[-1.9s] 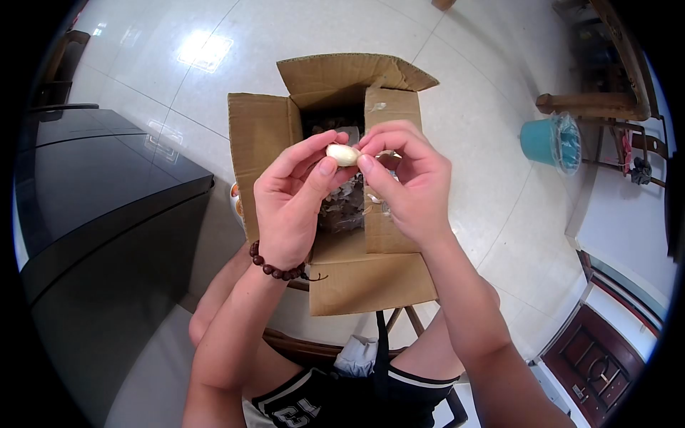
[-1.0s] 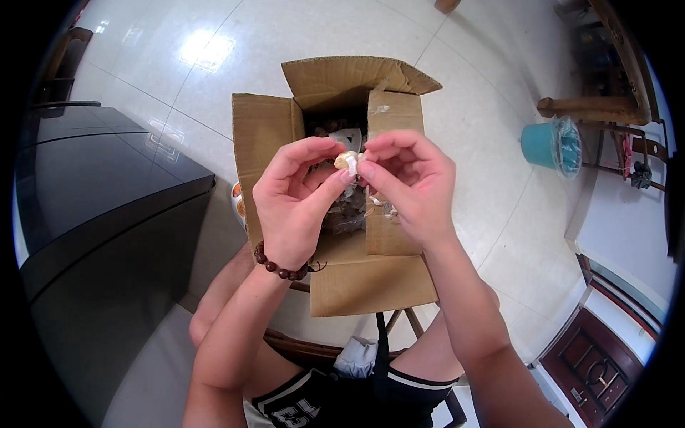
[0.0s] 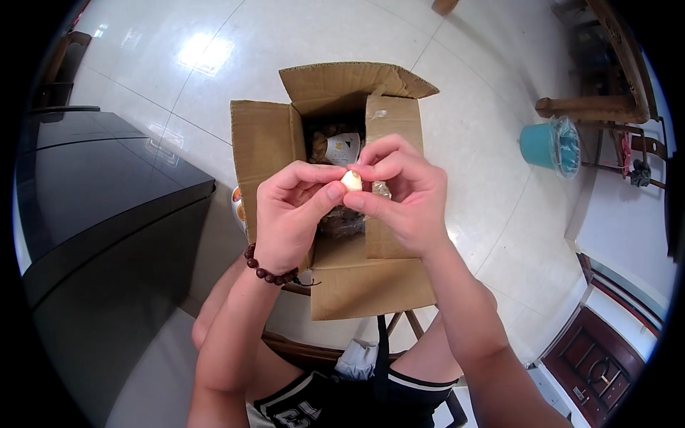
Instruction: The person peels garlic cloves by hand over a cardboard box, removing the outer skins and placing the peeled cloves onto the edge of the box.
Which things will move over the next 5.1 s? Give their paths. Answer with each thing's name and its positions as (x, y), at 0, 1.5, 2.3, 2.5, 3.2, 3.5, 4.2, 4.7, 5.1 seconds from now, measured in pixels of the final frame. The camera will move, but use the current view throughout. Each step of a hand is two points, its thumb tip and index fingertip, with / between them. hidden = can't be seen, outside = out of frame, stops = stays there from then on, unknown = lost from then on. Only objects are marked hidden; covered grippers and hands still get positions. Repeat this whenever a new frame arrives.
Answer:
plump pale garlic clove: (352, 181) (399, 148) stops
partial garlic bulb: (404, 207) (404, 207) (404, 207) (404, 208) (385, 197) (377, 197) (383, 205) (359, 237) (371, 222)
left hand: (334, 187)/(340, 173) (370, 204)/(360, 190) (381, 231)/(373, 209) (381, 232)/(373, 211) (392, 197)/(396, 189) (387, 201)/(381, 187) (394, 197)/(381, 204) (387, 248)/(371, 252) (352, 217)/(358, 231)
right hand: (346, 200)/(355, 178) (420, 144)/(425, 142) (415, 152)/(418, 150) (411, 210)/(413, 191) (405, 212)/(407, 190) (394, 194)/(396, 190) (395, 201)/(394, 204) (376, 246)/(384, 244) (366, 222)/(374, 228)

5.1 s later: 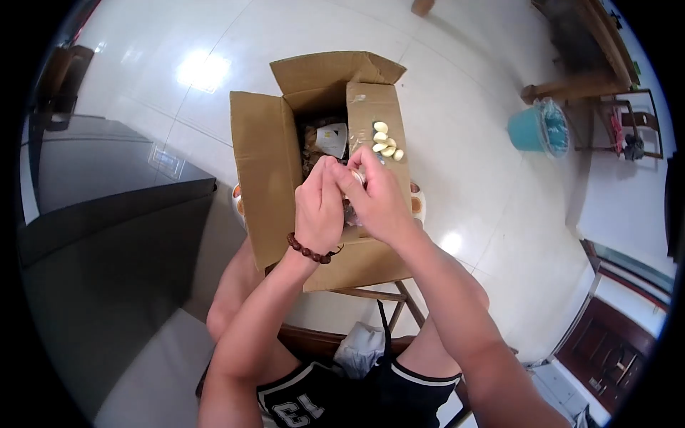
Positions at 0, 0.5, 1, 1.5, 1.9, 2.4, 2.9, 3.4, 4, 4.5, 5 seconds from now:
partial garlic bulb: (351, 179) (347, 174) (339, 171) (332, 168) (330, 156) (319, 168) (315, 162) (331, 164) (325, 164) (327, 157) (319, 169)
left hand: (329, 164)/(338, 183) (328, 162)/(334, 177) (335, 170)/(330, 180) (309, 143)/(324, 163) (327, 145)/(331, 162) (299, 155)/(323, 170) (326, 163)/(313, 171) (339, 162)/(328, 168) (317, 157)/(319, 176) (308, 145)/(320, 168) (305, 153)/(324, 179)
right hand: (340, 164)/(351, 177) (342, 162)/(347, 174) (344, 164)/(331, 188) (329, 160)/(336, 168) (337, 156)/(343, 170) (333, 165)/(331, 179) (332, 161)/(329, 158) (337, 147)/(340, 160) (331, 157)/(331, 172) (324, 151)/(331, 164) (310, 174)/(325, 173)

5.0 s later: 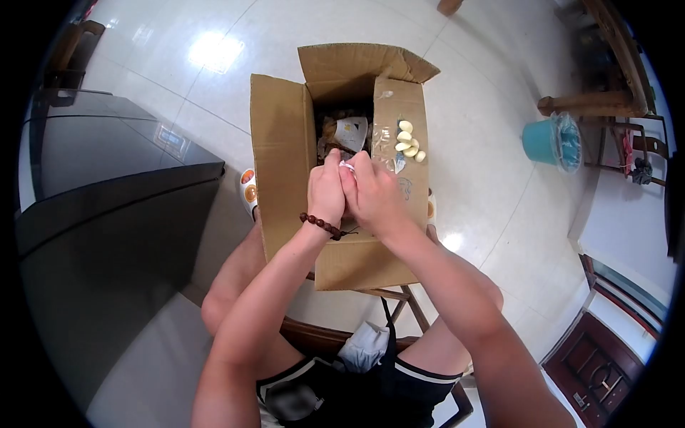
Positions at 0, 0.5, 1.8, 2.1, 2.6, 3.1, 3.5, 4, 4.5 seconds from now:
partial garlic bulb: (346, 167) (342, 168) (378, 173) (387, 181) (400, 191) (387, 204) stops
small garlic clove: hidden hidden (411, 172) (436, 174) (432, 173) (423, 171) (415, 168) (352, 150) (338, 153)
pinkish unpeeled garlic clove: hidden hidden (421, 161) (444, 165) (437, 164) (431, 164) (423, 160) (353, 140) (349, 143)
left hand: (330, 148)/(347, 177) (324, 159)/(332, 179) (373, 142)/(389, 174) (404, 172)/(386, 184) (411, 195)/(402, 174) (399, 184)/(394, 180) (377, 173)/(372, 172) (343, 146)/(351, 145) (325, 143)/(339, 153)
right hand: (338, 172)/(353, 172) (342, 163)/(349, 175) (414, 163)/(409, 164) (437, 167)/(435, 167) (431, 179)/(429, 173) (427, 168)/(425, 165) (416, 165)/(414, 161) (360, 135)/(355, 136) (346, 149)/(347, 148)

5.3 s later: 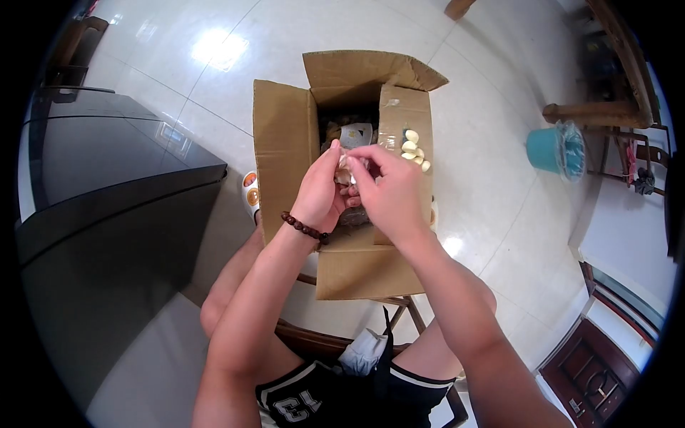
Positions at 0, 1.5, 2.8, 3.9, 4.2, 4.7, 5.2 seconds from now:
small garlic clove: (345, 171) (357, 177) hidden (360, 143) (358, 143) (370, 146) (369, 148)
pinkish unpeeled garlic clove: (348, 162) (382, 148) hidden hidden hidden hidden hidden
left hand: (333, 141)/(355, 157) (358, 148)/(366, 166) (351, 145)/(340, 152) (361, 149)/(358, 139) (360, 154)/(355, 137) (365, 155)/(371, 135) (362, 158)/(368, 137)
right hand: (352, 160)/(351, 155) (377, 158)/(379, 149) (357, 139)/(354, 163) (366, 137)/(367, 156) (380, 141)/(378, 135) (383, 149)/(382, 140) (381, 152)/(385, 148)

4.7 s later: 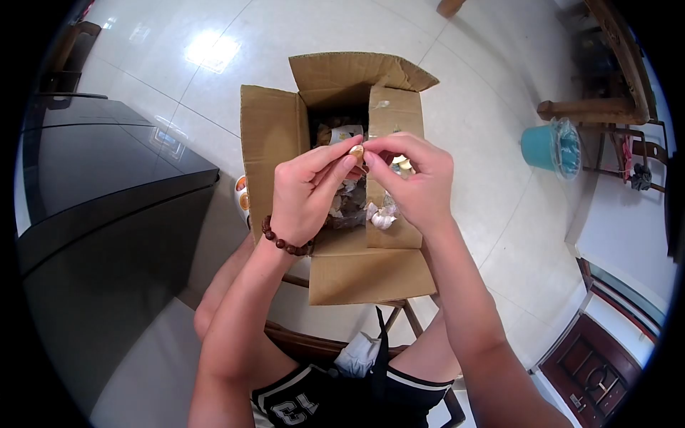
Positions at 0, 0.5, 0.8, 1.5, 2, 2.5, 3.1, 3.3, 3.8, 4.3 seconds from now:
left hand: (352, 162)/(358, 141) (349, 165)/(355, 143) (352, 162)/(356, 140) (349, 169)/(352, 145) (346, 168)/(345, 147) (350, 170)/(351, 151) (338, 153)/(345, 131) (342, 155)/(347, 133) (339, 155)/(343, 141) (338, 152)/(350, 138)
right hand: (370, 155)/(369, 146) (368, 159)/(372, 155) (369, 157)/(374, 153) (366, 161)/(369, 156) (365, 158)/(369, 154) (365, 168)/(372, 162) (357, 158)/(361, 146) (359, 153)/(357, 154) (365, 153)/(365, 159) (361, 157)/(365, 156)

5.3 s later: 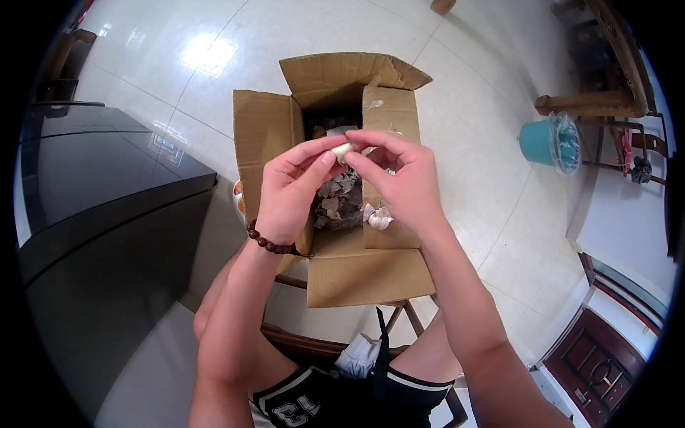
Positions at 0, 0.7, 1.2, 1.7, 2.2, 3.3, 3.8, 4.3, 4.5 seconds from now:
small garlic clove: (341, 152) (346, 162) (346, 159) (341, 161) (318, 145) (357, 169) (409, 137) (409, 143) (411, 143)
left hand: (325, 152)/(337, 136) (328, 160)/(342, 147) (328, 159)/(342, 148) (324, 161)/(334, 149) (301, 141)/(312, 138) (339, 157)/(346, 160) (362, 206)/(350, 202) (369, 220)/(362, 205) (381, 223)/(374, 207)
right hand: (351, 158)/(350, 139) (357, 166)/(360, 156) (359, 159)/(362, 154) (353, 163)/(360, 158) (349, 188)/(350, 175) (359, 174)/(358, 167) (413, 138)/(415, 133) (414, 150)/(419, 146) (417, 176)/(425, 174)

